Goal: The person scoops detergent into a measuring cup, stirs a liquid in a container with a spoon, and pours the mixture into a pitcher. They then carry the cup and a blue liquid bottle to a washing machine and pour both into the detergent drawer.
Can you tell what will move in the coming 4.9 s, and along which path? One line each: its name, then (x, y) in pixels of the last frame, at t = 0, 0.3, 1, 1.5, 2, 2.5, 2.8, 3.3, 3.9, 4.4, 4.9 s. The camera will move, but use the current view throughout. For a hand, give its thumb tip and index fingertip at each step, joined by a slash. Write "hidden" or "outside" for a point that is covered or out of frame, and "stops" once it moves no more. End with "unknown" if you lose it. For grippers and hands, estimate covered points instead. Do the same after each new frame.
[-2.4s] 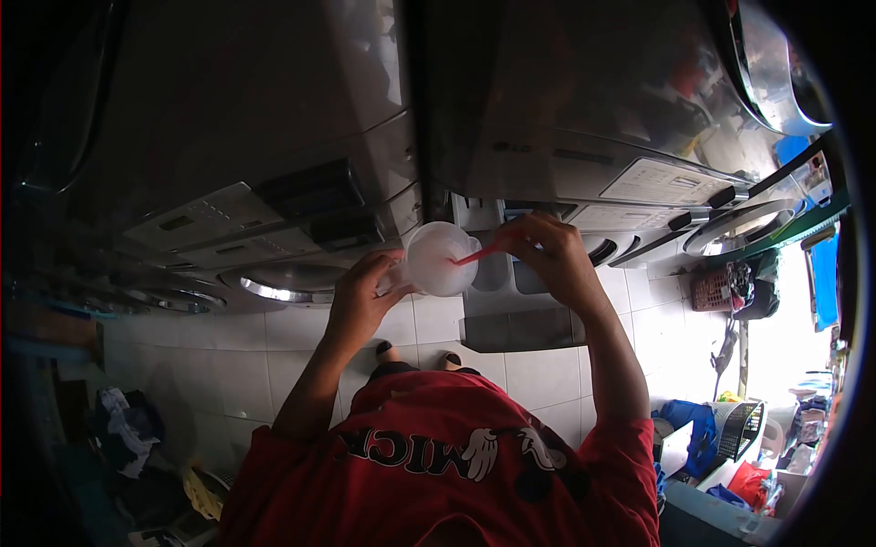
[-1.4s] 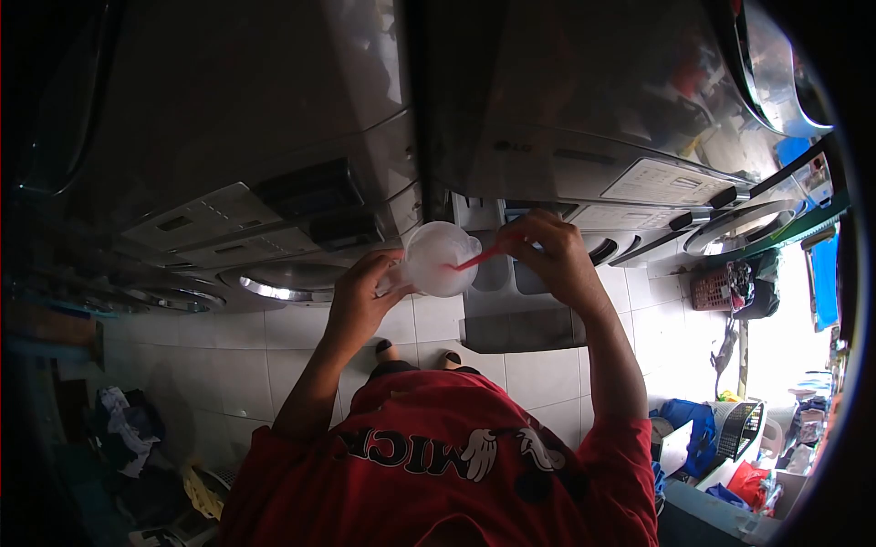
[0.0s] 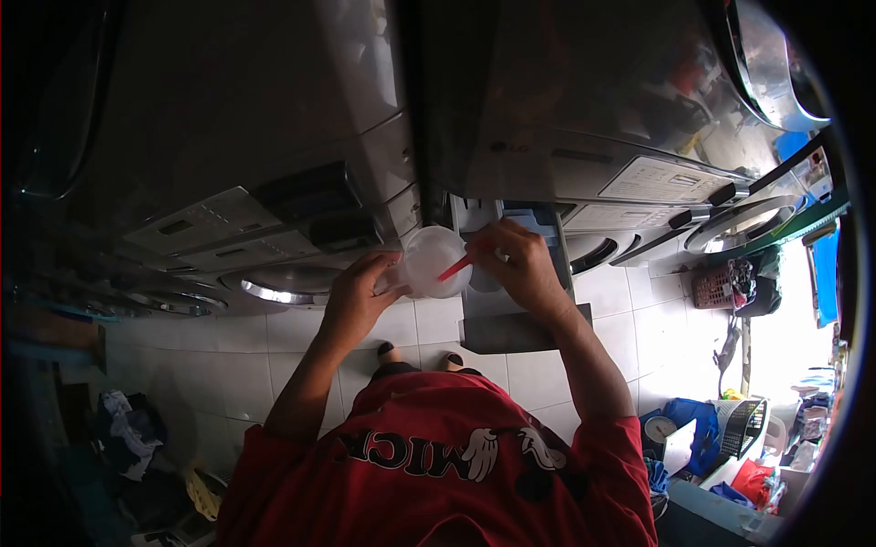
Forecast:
clear plastic measuring cup: (435, 263) (434, 263) (434, 263) (437, 260) (442, 259) (444, 258) (445, 257) (449, 257) stops
red plastic spoon: (457, 267) (454, 247) (446, 259) (460, 242) (468, 263) (472, 239) (471, 257) (473, 250) (477, 255) (481, 233) (489, 251)
left hand: (406, 290)/(400, 257) (404, 288)/(398, 255) (406, 282)/(401, 249) (410, 279)/(401, 247) (416, 275)/(407, 242) (423, 271)/(411, 244) (426, 272)/(410, 244) (434, 269)/(416, 240) (436, 266)/(421, 235) (439, 265)/(423, 234) (443, 261)/(436, 227)
right hand: (474, 253)/(472, 242) (475, 244)/(473, 233) (475, 248)/(469, 239) (490, 235)/(487, 228) (493, 250)/(486, 244) (509, 231)/(502, 223) (503, 242)/(497, 236) (506, 239)/(498, 232) (505, 240)/(498, 236) (519, 227)/(511, 220) (520, 239)/(511, 236)

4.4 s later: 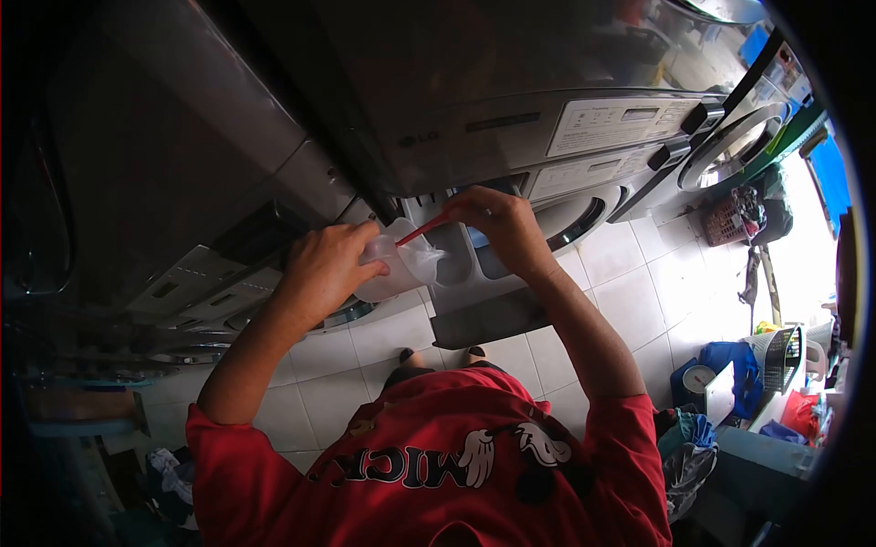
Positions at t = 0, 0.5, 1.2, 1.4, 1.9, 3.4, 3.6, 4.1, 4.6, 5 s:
clear plastic measuring cup: (396, 260) (397, 259) (405, 256) (411, 255) (428, 255) (446, 250) (446, 241) (379, 271) (231, 451) (216, 489)
red plastic spoon: (422, 230) (433, 246) (448, 247) (449, 247) (466, 225) (492, 238) (499, 240) (398, 273) (222, 451) (206, 479)
left hand: (386, 271)/(364, 245) (389, 266)/(375, 235) (404, 262)/(397, 230) (410, 259)/(406, 227) (424, 261)/(426, 226) (424, 268)/(440, 250) (428, 269)/(443, 261) (349, 305)/(334, 279) (246, 471)/(231, 464) (230, 501)/(222, 503)
right hand: (458, 214)/(451, 208) (461, 226)/(454, 225) (477, 231)/(467, 231) (482, 230)/(473, 228) (498, 220)/(494, 213) (528, 243)/(525, 231) (531, 245)/(529, 233) (453, 264)/(447, 250) (215, 438)/(205, 422) (186, 445)/(188, 441)

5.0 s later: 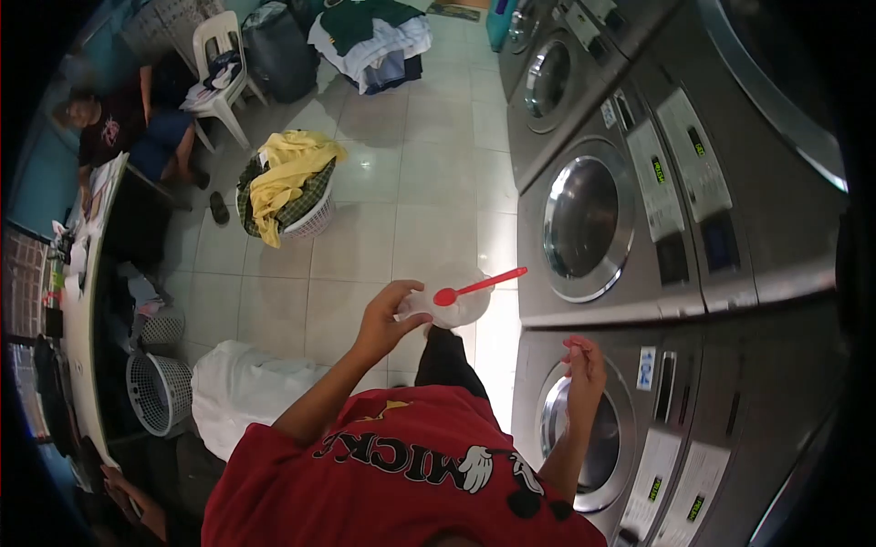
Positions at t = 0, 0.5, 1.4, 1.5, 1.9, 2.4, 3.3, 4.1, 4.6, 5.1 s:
clear plastic measuring cup: (454, 297) (434, 96) outside outside outside outside outside outside stops
red plastic spoon: (479, 286) (446, 106) outside outside outside outside outside outside outside outside
left hand: (426, 318)/(420, 290) (419, 126)/(409, 113) outside outside outside outside outside outside outside outside
right hand: (576, 348)/(573, 337) (540, 135)/(534, 137) (523, 97)/(520, 99) (521, 54)/(519, 58) (499, 16)/(498, 19) (499, 15)/(499, 19) outside outside outside outside

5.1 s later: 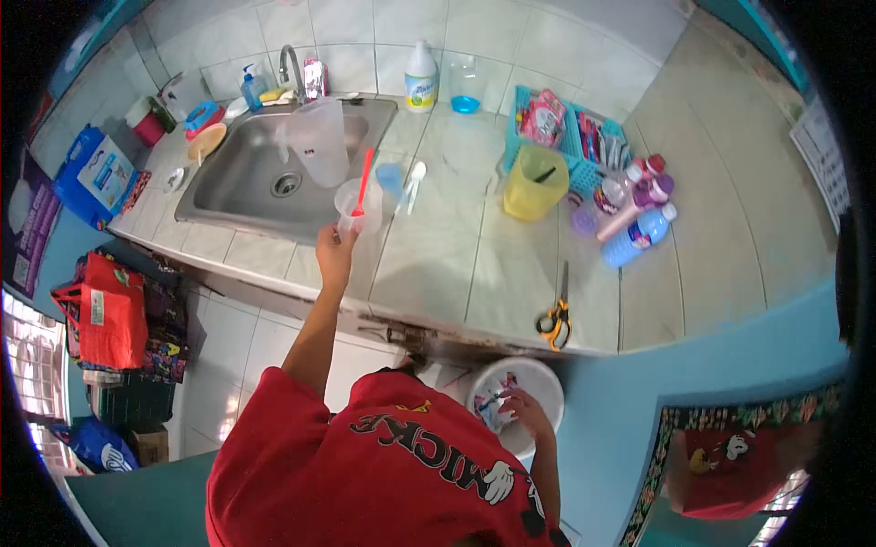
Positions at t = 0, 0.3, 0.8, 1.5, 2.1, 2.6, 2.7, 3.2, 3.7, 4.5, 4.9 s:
clear plastic measuring cup: (359, 206) (370, 191) stops
red plastic spoon: (364, 182) (382, 174) (385, 182) stops
bottle of blue liquid: (637, 238) (637, 238) (637, 238) (642, 236) (531, 253) (504, 269) (507, 272) (501, 283) (510, 268) (528, 253) (540, 248)
small white bottle cap: (669, 212) (669, 212) (669, 212) (670, 221) (561, 220) (526, 230) (526, 235) (518, 253) (521, 238) (545, 220) (551, 202)
left hand: (355, 226)/(344, 227) (366, 212)/(355, 208) (363, 178)/(340, 157) (477, 206)/(486, 183) (572, 231)/(609, 171) (508, 267)/(581, 264) (512, 270)/(581, 266) (522, 277)/(562, 280) (532, 250)/(537, 246) (556, 231)/(566, 234) (565, 227)/(579, 227)
right hand: (508, 401)/(501, 399) (496, 362)/(491, 358) (606, 277)/(628, 279) (633, 227)/(660, 248) (518, 270)/(546, 231) (480, 303)/(493, 256) (483, 301)/(496, 257) (471, 315)/(485, 265) (475, 265)/(514, 249) (492, 265)/(529, 231) (521, 280)/(531, 225)

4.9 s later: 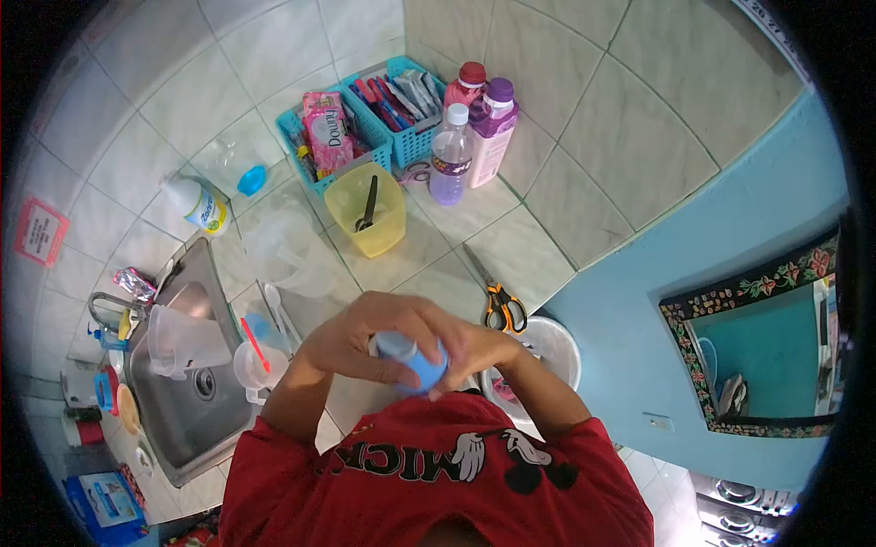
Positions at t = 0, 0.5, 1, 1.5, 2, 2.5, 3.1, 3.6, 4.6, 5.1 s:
bottle of blue liquid: (420, 364) (418, 297) (427, 300) (432, 307) (432, 313) (429, 315) (445, 305) (458, 322) outside outside
small white bottle cap: (385, 345) (393, 281) (410, 287) (397, 284) (389, 282) (383, 280) (383, 280) (383, 280) hidden hidden
translucent blue scoop: (257, 327) (257, 327) (257, 327) (257, 327) (257, 327) (257, 327) (256, 324) (197, 281) (672, 523) (701, 535)
left hand: (423, 373)/(438, 359) (420, 268)/(408, 260) (409, 308)/(424, 277) (395, 300)/(389, 287) (401, 297)/(388, 284) (311, 332)/(317, 333) (279, 327)/(286, 323) (253, 301)/(260, 292) (655, 517)/(658, 517) (692, 530)/(697, 525)
right hand: (432, 397)/(393, 318) (386, 323)/(416, 267) (405, 324)/(439, 268) (417, 335)/(449, 275) (418, 336)/(455, 274) (415, 347)/(468, 272) (423, 342)/(468, 275) (431, 352)/(477, 300) outside outside

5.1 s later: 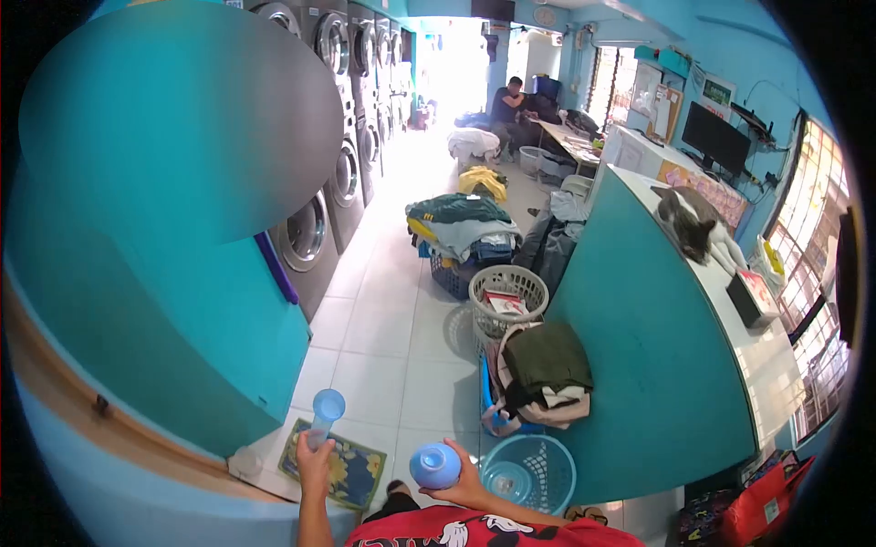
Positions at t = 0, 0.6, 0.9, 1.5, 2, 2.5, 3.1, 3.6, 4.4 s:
bottle of blue liquid: (435, 466) (422, 287) (408, 237) (400, 173) (401, 144) (406, 130) (419, 114) (422, 108) (427, 100)
translucent blue scoop: (327, 408) (355, 250) (339, 229) (362, 162) (361, 151) (378, 126) (393, 118) (399, 105) (400, 95)
left hand: (331, 442)/(320, 433) (349, 274)/(344, 266) (336, 248)/(329, 243) (356, 173)/(353, 171) (360, 157)/(356, 157) (375, 132)/(373, 131) (391, 121)/(389, 121) (397, 108)/(395, 108) (400, 98)/(397, 98)
right hand: (420, 494)/(444, 439) (403, 302)/(435, 273) (395, 250)/(417, 225) (388, 179)/(408, 168) (393, 149)/(406, 139) (399, 133)/(413, 127) (413, 118)/(423, 111) (417, 110)/(427, 107) (423, 102)/(431, 98)

